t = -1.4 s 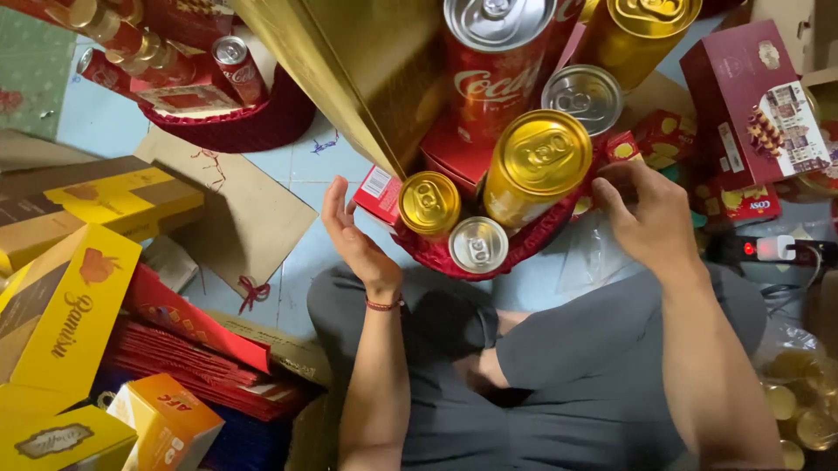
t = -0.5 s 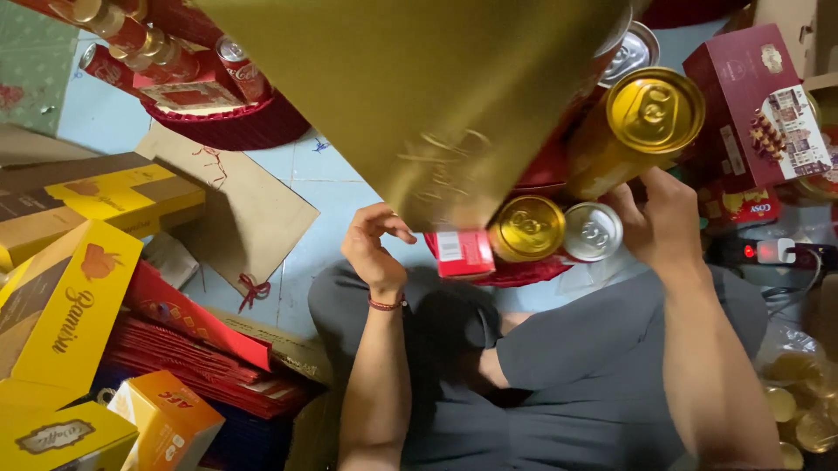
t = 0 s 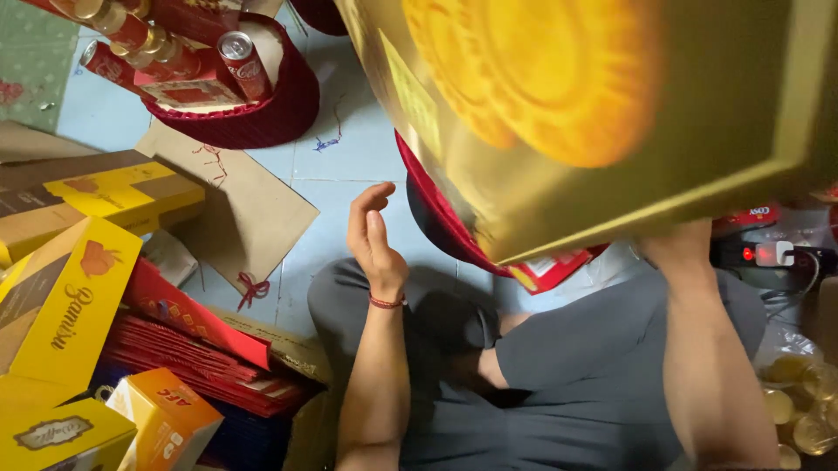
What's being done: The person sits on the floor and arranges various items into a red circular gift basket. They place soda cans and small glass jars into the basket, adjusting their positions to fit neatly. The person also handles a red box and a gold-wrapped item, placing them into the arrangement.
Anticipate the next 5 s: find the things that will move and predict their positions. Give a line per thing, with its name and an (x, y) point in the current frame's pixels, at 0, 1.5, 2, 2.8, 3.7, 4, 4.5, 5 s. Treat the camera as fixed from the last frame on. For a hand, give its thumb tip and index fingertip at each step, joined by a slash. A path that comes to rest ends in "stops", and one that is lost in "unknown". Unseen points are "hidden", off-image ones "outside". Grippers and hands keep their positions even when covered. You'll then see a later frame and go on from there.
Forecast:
red velvet gift basket with cans and gold tin: (511, 170) (508, 163) (499, 175) (499, 161) (500, 177) (491, 162) (509, 177) (512, 185)
left hand: (369, 209)/(387, 184) (366, 217)/(369, 177) (368, 214)/(372, 175) (382, 212)/(379, 174) (373, 232)/(369, 180) (375, 234)/(368, 180) (413, 246)/(418, 223) (483, 289)/(397, 211)
right hand: (619, 203)/(636, 186) (656, 202)/(663, 172) (646, 223)/(650, 192) (638, 219)/(635, 192) (651, 187)/(648, 158) (678, 192)/(673, 169) (686, 201)/(681, 175) (680, 199)/(689, 171)

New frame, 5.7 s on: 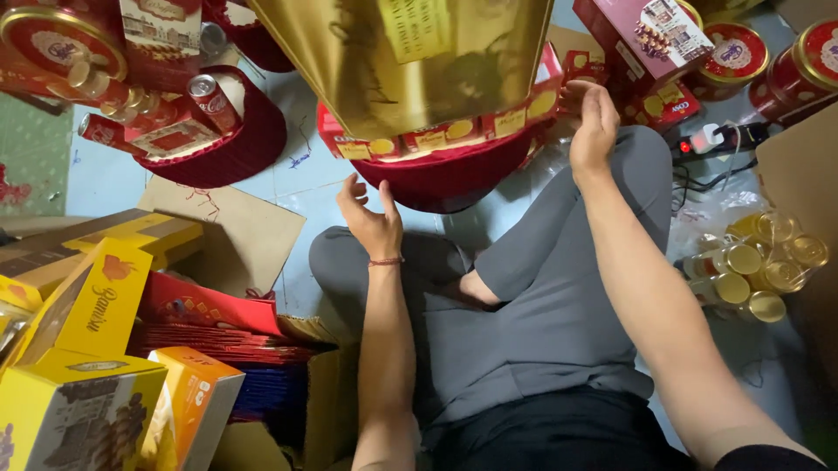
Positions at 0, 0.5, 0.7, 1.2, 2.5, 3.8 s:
left hand: (384, 184)/(356, 174) (398, 184)/(386, 169) (373, 193)/(371, 174) (362, 200)/(344, 180) (387, 192)/(367, 173) (386, 190)/(344, 173)
right hand: (595, 89)/(568, 84) (563, 102)/(539, 99) (541, 131)/(520, 144) (543, 111)/(529, 106) (547, 141)/(534, 125) (547, 133)/(547, 97)

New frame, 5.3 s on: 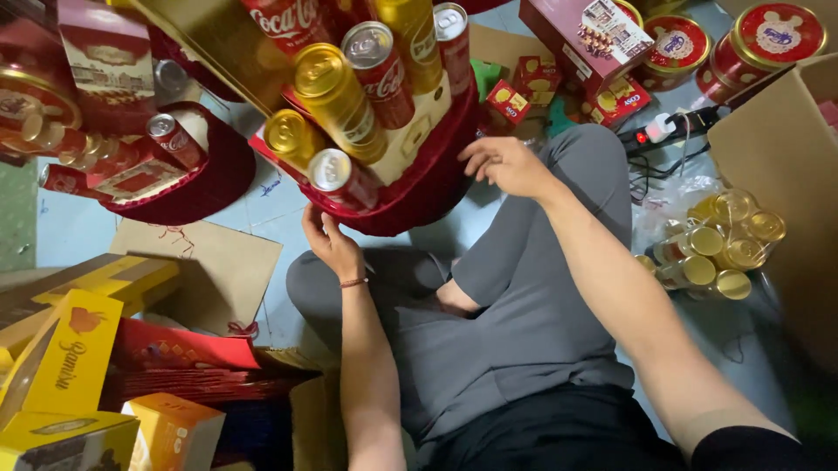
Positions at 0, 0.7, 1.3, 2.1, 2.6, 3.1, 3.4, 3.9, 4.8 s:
red velvet gift basket with cans and gold tin: (386, 144) (377, 144) (377, 135) (393, 140) (401, 137) (393, 128) stops
left hand: (323, 210)/(314, 198) (329, 208)/(316, 192) (337, 200)/(329, 187) (333, 204)/(309, 193) (334, 201)/(313, 188) (338, 220)/(325, 214) (612, 234)/(631, 211) (667, 218)/(660, 213) (710, 253)/(724, 240)
right hand: (494, 172)/(464, 157) (484, 148)/(485, 117) (482, 147)/(480, 138) (481, 140)/(485, 112) (480, 142)/(489, 111) (597, 162)/(593, 147) (747, 276)/(733, 248) (643, 280)/(655, 283) (722, 278)/(720, 255)

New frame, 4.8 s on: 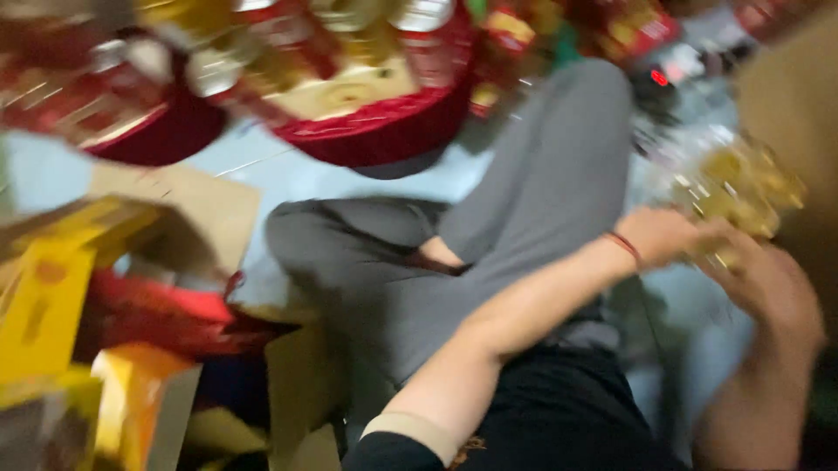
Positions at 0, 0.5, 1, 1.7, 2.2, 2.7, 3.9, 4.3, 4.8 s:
small glass jar with red label: hidden (555, 210) (294, 212) (311, 204) (306, 205) (305, 205) (303, 202) (297, 204) (307, 203)
small glass jar with red label: hidden (695, 178) (486, 140) (472, 141) (469, 141) (491, 134) (481, 134) (463, 135) (459, 140)
left hand: (695, 243)/(712, 229) (546, 226)/(557, 164) (317, 201)/(261, 179) (338, 200)/(286, 166) (328, 197)/(311, 186) (318, 209)/(291, 192) (306, 209)/(286, 192) (307, 201)/(281, 198) (331, 191)/(293, 197)
right hand: (705, 268)/(708, 243) (726, 190)/(744, 143) (469, 151)/(503, 108) (458, 170)/(470, 101) (455, 160)/(465, 113) (498, 122)/(495, 118) (499, 125)/(482, 91) (471, 133)/(475, 99) (458, 147)/(466, 117)

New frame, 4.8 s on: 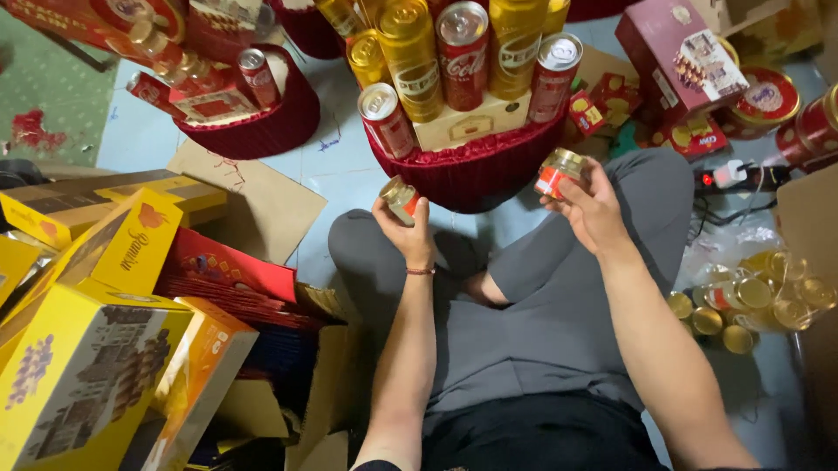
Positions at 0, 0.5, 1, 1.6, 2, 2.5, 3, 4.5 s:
small glass jar with red label: (402, 200) (446, 206) outside outside outside outside hidden outside
small glass jar with red label: (559, 175) (550, 185) outside outside outside outside hidden outside
left hand: (427, 195)/(391, 192) (474, 212)/(434, 192) (398, 2)/outside (398, 24)/outside (396, 26)/outside (406, 24)/outside (518, 116)/(515, 92) (698, 310)/(701, 247)
right hand: (560, 180)/(569, 158) (538, 204)/(562, 161) outside outside (499, 2)/outside (495, 9)/outside (674, 132)/(702, 77) (713, 313)/(752, 317)

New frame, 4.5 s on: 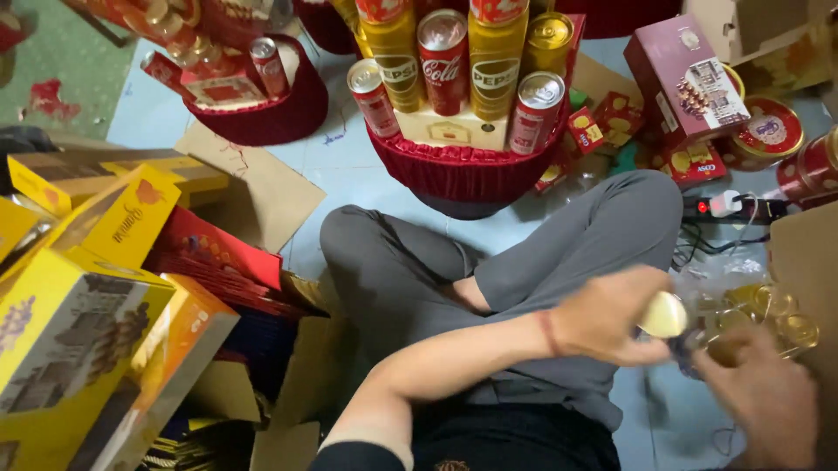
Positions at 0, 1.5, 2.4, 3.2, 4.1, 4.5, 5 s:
small glass jar with blue label: (661, 321) outside outside outside hidden hidden hidden
small glass jar with blue label: (700, 351) outside outside outside hidden hidden hidden
left hand: (663, 343)/(670, 283) outside outside outside (488, 228)/(472, 201) (493, 236)/(474, 202) (498, 241)/(481, 208)
right hand: (689, 349)/(729, 356) outside outside outside (534, 200)/(550, 182) (527, 218)/(532, 199) (527, 222)/(527, 214)

